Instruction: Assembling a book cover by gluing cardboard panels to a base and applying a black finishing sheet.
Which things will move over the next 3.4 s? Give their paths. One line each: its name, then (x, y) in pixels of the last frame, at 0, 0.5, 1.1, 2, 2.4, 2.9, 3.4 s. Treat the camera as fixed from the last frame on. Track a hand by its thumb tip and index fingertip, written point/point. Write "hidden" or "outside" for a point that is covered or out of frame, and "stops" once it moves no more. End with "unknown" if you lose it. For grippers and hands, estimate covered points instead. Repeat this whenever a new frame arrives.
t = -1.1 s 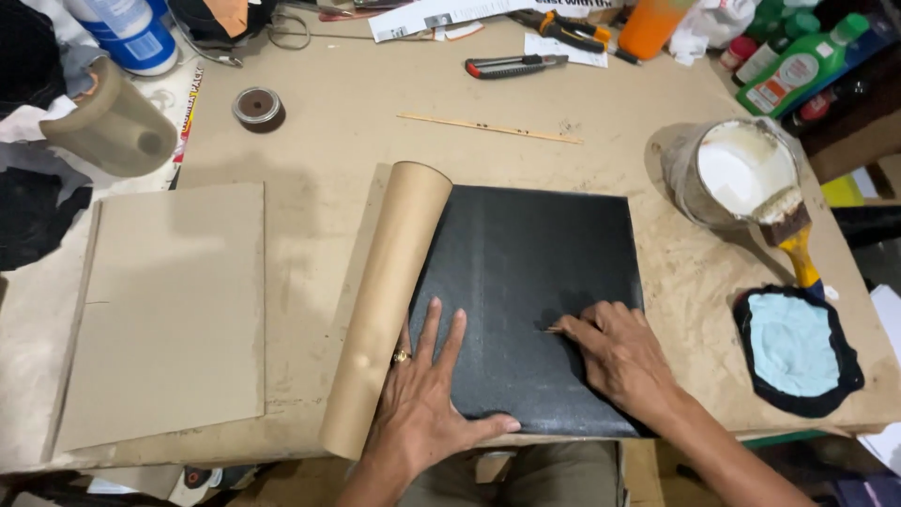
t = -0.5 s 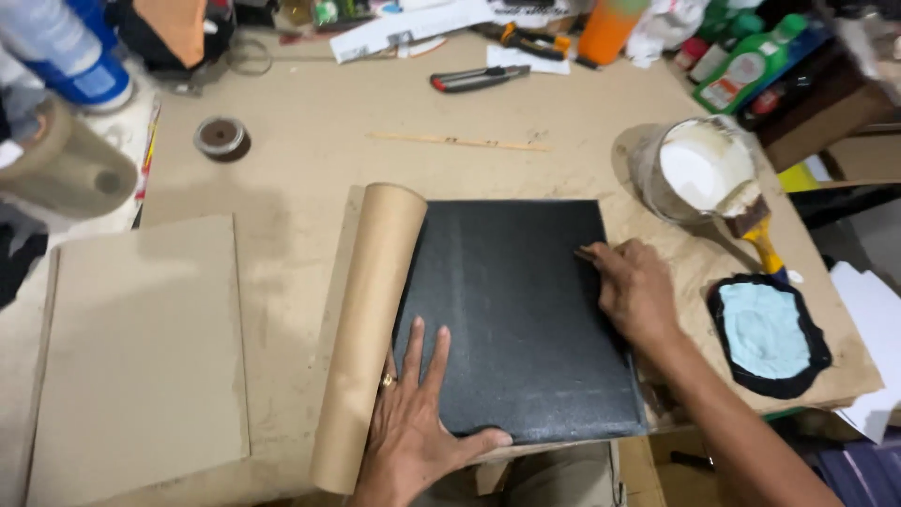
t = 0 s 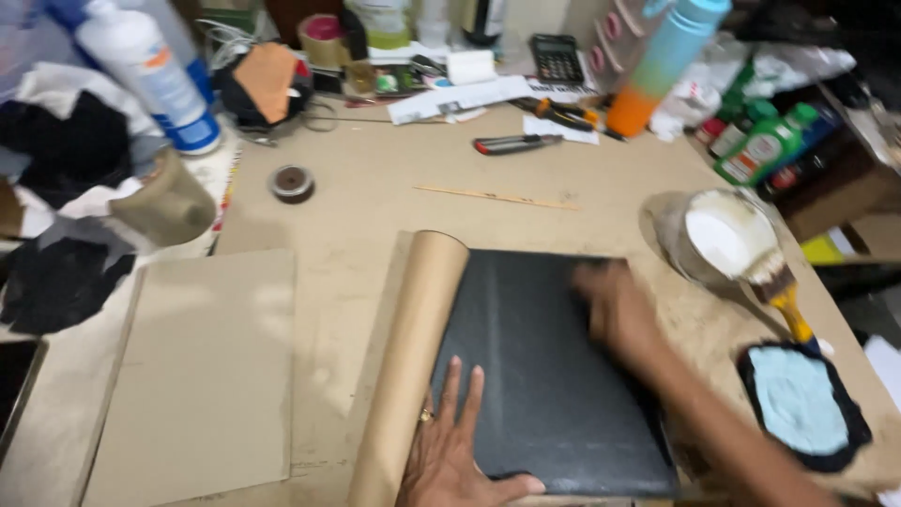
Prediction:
black book cover sheet with brown paper backing: (507, 372) (507, 372) (507, 372) (499, 400) (472, 479) (459, 478) (456, 483)
small wooden smoothing tool: (580, 279) (544, 333) (577, 273) (647, 440) outside outside outside
left hand: (537, 489)/(473, 369) (536, 487)/(466, 369) (526, 485)/(465, 370) outside/(462, 423) outside outside outside
right hand: (595, 310)/(566, 292) (570, 335)/(541, 322) (583, 288)/(571, 288) outside outside outside/(610, 496) outside

